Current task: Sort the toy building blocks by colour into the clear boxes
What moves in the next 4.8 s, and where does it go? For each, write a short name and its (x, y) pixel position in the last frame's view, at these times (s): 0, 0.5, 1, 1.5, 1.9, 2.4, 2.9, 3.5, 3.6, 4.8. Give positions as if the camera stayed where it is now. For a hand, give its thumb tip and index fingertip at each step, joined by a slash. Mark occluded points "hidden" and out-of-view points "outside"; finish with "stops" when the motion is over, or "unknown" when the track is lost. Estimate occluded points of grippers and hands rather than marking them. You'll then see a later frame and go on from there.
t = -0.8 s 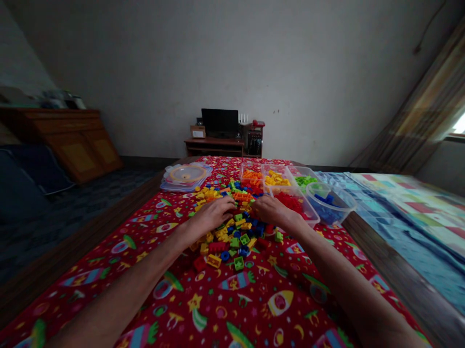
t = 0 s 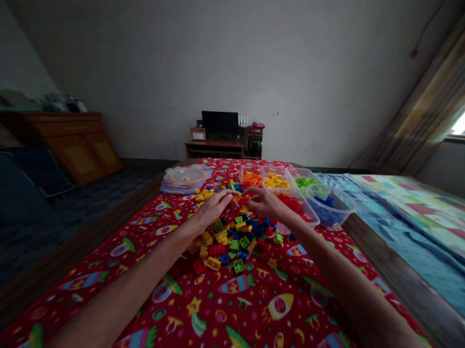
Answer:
red building block: (235, 203) (235, 201) (241, 204) (283, 196) hidden hidden hidden hidden hidden hidden
small yellow building block: hidden hidden hidden hidden hidden (251, 212) (259, 207) (281, 168) hidden hidden
long orange building block: (241, 199) (241, 199) (241, 199) (241, 199) (241, 199) (241, 199) (241, 199) (241, 199) (241, 199) (244, 175)
left hand: (236, 196)/(239, 195) (233, 197)/(236, 198) (239, 201)/(240, 200) (222, 192)/(226, 193) (218, 200)/(224, 201) (230, 218)/(237, 217) (219, 200)/(224, 199) (221, 206)/(221, 201) stops
right hand: (249, 205)/(240, 200) (244, 202)/(239, 203) (237, 204)/(236, 205) (288, 191)/(280, 189) (251, 215)/(249, 216) (249, 218)/(247, 213) (257, 209)/(256, 210) (276, 172)/(277, 170) (277, 171)/(277, 166) (245, 170)/(248, 169)

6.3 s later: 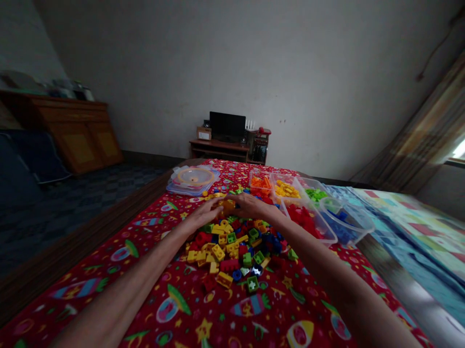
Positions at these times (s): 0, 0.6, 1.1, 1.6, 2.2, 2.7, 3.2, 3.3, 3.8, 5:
bunch of yellow building blocks: (227, 205) (257, 212) (260, 213) (250, 212) (250, 211) (272, 191) (296, 188) hidden hidden hidden
yellow building block: hidden hidden hidden hidden hidden hidden hidden hidden (244, 214) (250, 205)
left hand: (227, 206)/(226, 198) (249, 224)/(256, 202) (245, 213)/(248, 206) (247, 218)/(250, 208) (239, 215)/(243, 186) (241, 210)/(247, 187) (240, 212)/(248, 205) (239, 213)/(247, 206) (238, 227)/(239, 221) (248, 205)/(242, 205)
right hand: (230, 211)/(223, 202) (269, 216)/(259, 206) (273, 210)/(258, 201) (258, 213)/(254, 212) (258, 205)/(256, 198) (273, 196)/(270, 189) (300, 188)/(297, 176) (297, 188)/(292, 178) (253, 219)/(245, 216) (250, 211)/(246, 203)

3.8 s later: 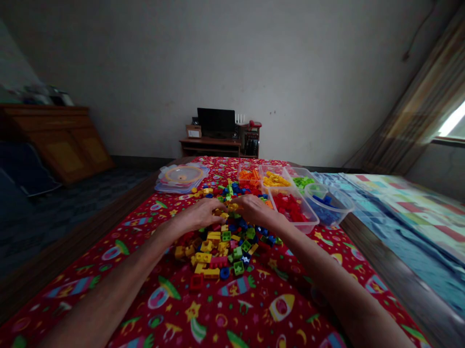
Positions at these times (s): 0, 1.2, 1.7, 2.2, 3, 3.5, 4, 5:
yellow building block: (231, 207) (234, 197) (255, 187) (280, 178) hidden hidden hidden hidden
long yellow building block: hidden hidden (213, 220) (215, 218) (224, 203) (229, 205) (265, 177) hidden
left hand: (224, 219)/(226, 213) (230, 197)/(227, 198) (222, 199)/(224, 198) (214, 222)/(216, 221) (226, 206)/(224, 201) (227, 213)/(228, 193) (221, 199)/(224, 191) (222, 268)/(242, 264)
right hand: (239, 211)/(231, 208) (235, 203)/(230, 196) (254, 194)/(250, 191) (280, 174)/(276, 165) (242, 210)/(239, 209) (238, 206)/(228, 202) (269, 178)/(264, 175) (258, 182)/(252, 184)

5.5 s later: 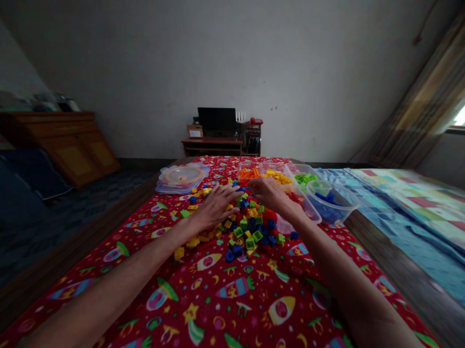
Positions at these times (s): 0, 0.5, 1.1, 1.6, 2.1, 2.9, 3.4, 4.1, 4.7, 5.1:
green building blocks: hidden hidden (219, 208) (218, 204) (220, 200) (270, 174) hidden hidden hidden hidden
small green building block: hidden hidden hidden hidden hidden hidden hidden hidden (231, 212) (243, 194)
left hand: (236, 210)/(242, 197) (215, 210)/(216, 206) (216, 214)/(218, 209) (216, 208)/(221, 194) (213, 202)/(215, 194) (218, 210)/(222, 210) (219, 210)/(223, 213) (218, 218)/(225, 207) (230, 210)/(230, 201) (227, 206)/(230, 209)
right hand: (254, 190)/(250, 195) (242, 209)/(237, 208) (246, 202)/(243, 200) (246, 198)/(245, 203) (246, 200)/(241, 200) (272, 180)/(279, 186) (280, 170)/(280, 170) (258, 206)/(255, 207) (231, 220)/(228, 215) (248, 197)/(250, 201)

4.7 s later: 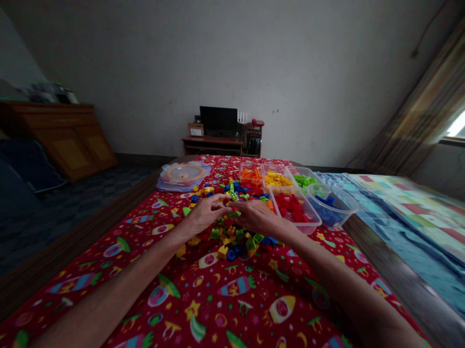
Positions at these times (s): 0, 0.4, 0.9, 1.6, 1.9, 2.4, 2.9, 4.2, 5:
small green building block: (233, 211) (246, 194) (307, 179) hidden hidden hidden hidden hidden hidden
bunch of red building blocks: hidden hidden hidden hidden (232, 219) (226, 206) (232, 208) (291, 192) hidden
left hand: (234, 209)/(232, 200) (231, 205)/(232, 208) (227, 208)/(232, 209) (221, 204)/(223, 205) (230, 226)/(233, 219) (223, 205)/(227, 204) (225, 207)/(229, 204) (224, 214)/(231, 209) (231, 219)/(232, 221)
right hand: (233, 219)/(230, 214) (251, 197)/(253, 201) (311, 173)/(311, 168) (264, 191)/(259, 194) (241, 217)/(233, 213) (247, 217)/(245, 218) (246, 213)/(237, 208) (291, 190)/(292, 189) (252, 212)/(245, 211)

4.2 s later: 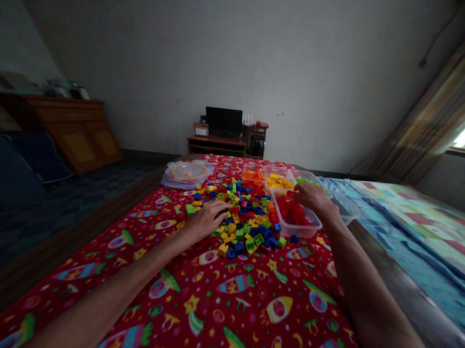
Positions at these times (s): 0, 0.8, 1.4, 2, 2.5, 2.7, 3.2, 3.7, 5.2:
small red building blocks: hidden hidden (246, 205) (240, 209) (247, 202) (276, 188) hidden hidden hidden
left hand: (226, 213)/(233, 209) (232, 219)/(234, 220) (231, 215)/(238, 214) (231, 217)/(238, 215) (226, 210)/(235, 210) (222, 205)/(230, 207) (225, 216)/(233, 213) (223, 217)/(234, 213) (205, 199)/(209, 200)
right hand: (293, 192)/(294, 191) (253, 213)/(246, 211) (249, 207)/(245, 204) (241, 217)/(235, 212) (251, 206)/(246, 205) (275, 189)/(271, 189) (269, 194)/(266, 198) (247, 214)/(247, 216) (251, 217)/(243, 211)

